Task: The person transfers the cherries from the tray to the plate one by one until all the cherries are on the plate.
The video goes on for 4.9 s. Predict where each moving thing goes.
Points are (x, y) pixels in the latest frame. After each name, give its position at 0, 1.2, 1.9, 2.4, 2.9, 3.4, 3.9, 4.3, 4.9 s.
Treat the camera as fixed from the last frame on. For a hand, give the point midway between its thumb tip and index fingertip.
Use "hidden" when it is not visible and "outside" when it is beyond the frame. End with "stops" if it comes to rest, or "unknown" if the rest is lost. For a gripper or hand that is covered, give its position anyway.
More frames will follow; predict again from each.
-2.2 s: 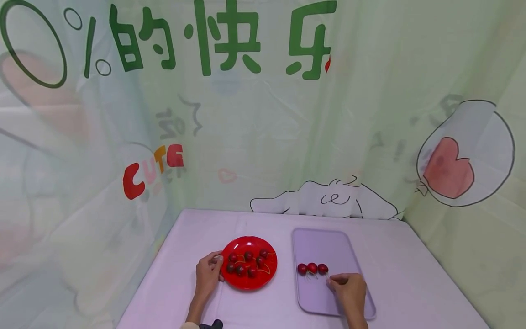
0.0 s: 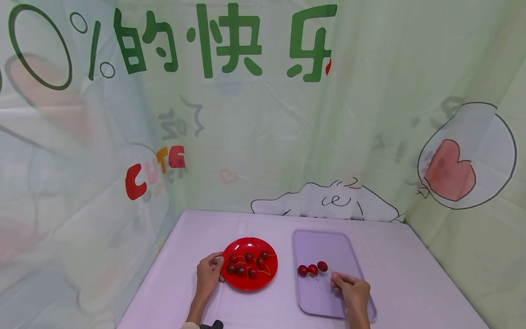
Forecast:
red cherry with stem: (322, 266) (314, 260) (312, 258) (304, 255) (298, 252) (288, 252) (277, 251) (270, 251) (261, 249)
right hand: (344, 272) (336, 267) (332, 266) (325, 263) (319, 258) (310, 259) (299, 257) (291, 255) (282, 252)

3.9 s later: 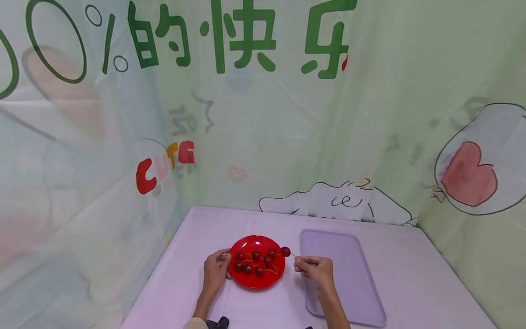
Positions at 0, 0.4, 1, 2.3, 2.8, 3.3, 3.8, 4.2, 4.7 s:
red cherry with stem: (285, 251) (278, 250) (269, 248) (263, 250) stops
right hand: (308, 258) (300, 255) (290, 252) (281, 251) (281, 252) (282, 254) (298, 253) (317, 256) (339, 260)

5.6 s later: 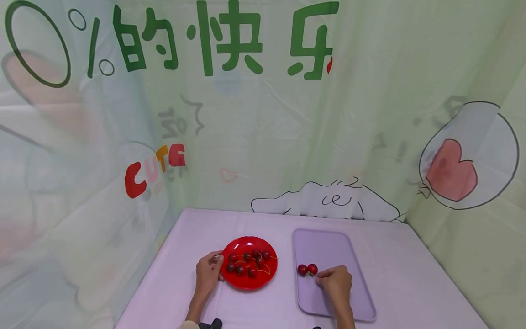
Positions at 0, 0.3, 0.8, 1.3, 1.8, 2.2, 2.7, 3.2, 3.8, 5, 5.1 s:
red cherry with stem: (302, 270) (302, 270) (302, 270) (302, 267) (302, 264) (303, 261) (301, 257) (296, 256) (286, 256) (264, 249) (263, 249)
right hand: (329, 278) (329, 278) (327, 278) (325, 276) (324, 272) (324, 269) (323, 265) (319, 264) (311, 264) (288, 253) (286, 252)

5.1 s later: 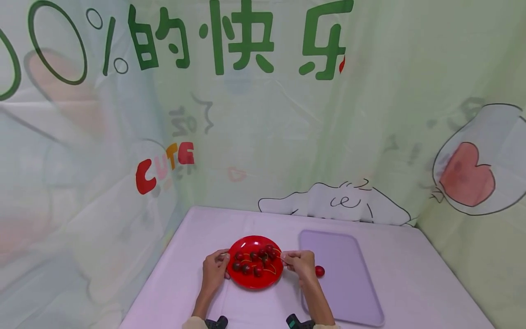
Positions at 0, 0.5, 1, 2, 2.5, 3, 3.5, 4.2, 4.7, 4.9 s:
red cherry with stem: (270, 249) (259, 245) (256, 244) (256, 248) stops
right hand: (294, 253) (284, 247) (280, 246) (274, 249) (274, 251) (279, 247) (296, 246) (319, 245) (328, 256) (326, 262)

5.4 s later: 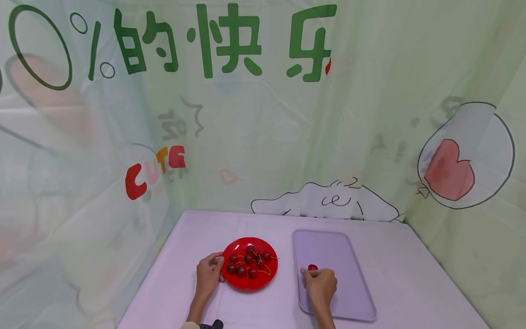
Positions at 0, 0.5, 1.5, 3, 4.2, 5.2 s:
red cherry with stem: (312, 268) (312, 268) (313, 268) (302, 263) (292, 262) (284, 259)
right hand: (317, 271) (315, 275) (321, 272) (319, 261) (312, 258) (304, 255)

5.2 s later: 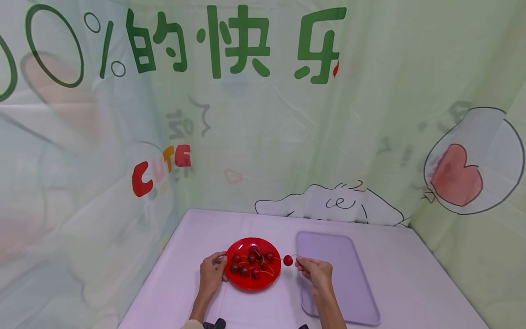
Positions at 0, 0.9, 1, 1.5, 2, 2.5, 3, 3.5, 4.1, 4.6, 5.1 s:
red cherry with stem: (288, 260) (270, 256) (269, 255) (261, 252) (253, 250) (250, 248) (246, 249) (244, 251) stops
right hand: (309, 257) (295, 253) (293, 253) (286, 249) (277, 246) (269, 242) (264, 242) (260, 246) (259, 249) (265, 246) (290, 244)

